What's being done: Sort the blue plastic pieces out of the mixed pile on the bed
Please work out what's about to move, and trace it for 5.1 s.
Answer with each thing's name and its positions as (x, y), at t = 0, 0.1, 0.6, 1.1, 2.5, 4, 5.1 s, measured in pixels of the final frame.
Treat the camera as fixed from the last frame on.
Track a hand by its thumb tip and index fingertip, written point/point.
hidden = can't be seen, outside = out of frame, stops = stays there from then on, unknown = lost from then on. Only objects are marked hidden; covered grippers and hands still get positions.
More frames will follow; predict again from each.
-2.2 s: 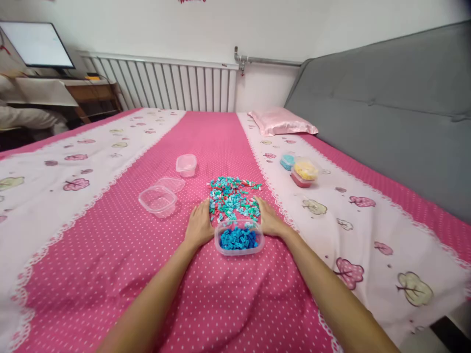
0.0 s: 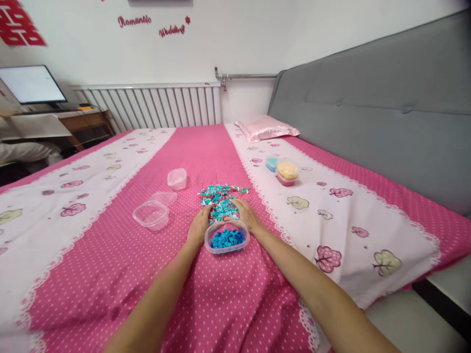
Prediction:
left hand: (223, 222)/(213, 204) (223, 221)/(214, 203) (222, 218)/(215, 206) (184, 168)/(201, 171) (205, 184)/(210, 190) (196, 179)/(209, 187) (188, 181)/(202, 182)
right hand: (226, 217)/(230, 199) (226, 217)/(230, 199) (227, 208)/(229, 201) (216, 186)/(211, 182) (217, 195)/(211, 193) (225, 177)/(223, 181) (222, 187)/(220, 188)

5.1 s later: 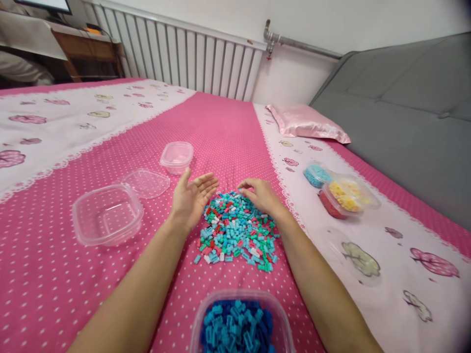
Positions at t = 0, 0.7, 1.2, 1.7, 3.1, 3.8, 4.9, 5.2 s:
handful of blue plastic pieces: hidden (216, 186) (209, 184) (209, 184) (201, 188) (201, 188) (202, 189) (211, 192)
left hand: (190, 168)/(213, 174) (188, 167)/(219, 174) (178, 168)/(210, 171) (179, 169)/(210, 172) (176, 171)/(205, 170) (177, 172)/(205, 171) (177, 172)/(206, 172) (186, 171)/(218, 176)
right hand: (240, 190)/(237, 189) (239, 183)/(231, 177) (235, 193)/(229, 195) (241, 190)/(234, 188) (227, 199)/(217, 194) (226, 202)/(219, 201) (226, 194)/(217, 191) (229, 184)/(225, 179)

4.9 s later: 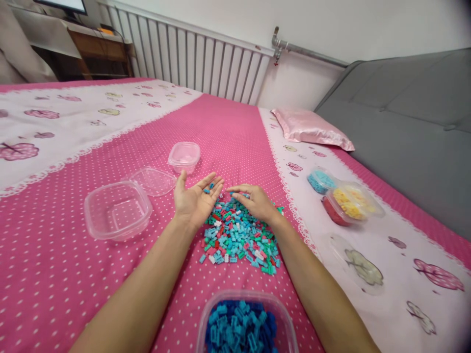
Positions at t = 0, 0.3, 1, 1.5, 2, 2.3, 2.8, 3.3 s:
handful of blue plastic pieces: (209, 188) (218, 192) (206, 190) (205, 190) (206, 190) (206, 190) (206, 191) (219, 196)
left hand: (186, 171)/(214, 172) (195, 171)/(226, 176) (184, 171)/(210, 173) (183, 172)/(209, 172) (183, 172)/(209, 172) (184, 172)/(209, 171) (185, 172)/(209, 171) (199, 173)/(227, 179)
right hand: (232, 195)/(224, 191) (236, 185)/(233, 180) (232, 205)/(227, 203) (246, 195)/(242, 193) (240, 195)/(242, 197) (236, 198)/(234, 196) (235, 200)/(233, 200) (239, 187)/(236, 186)

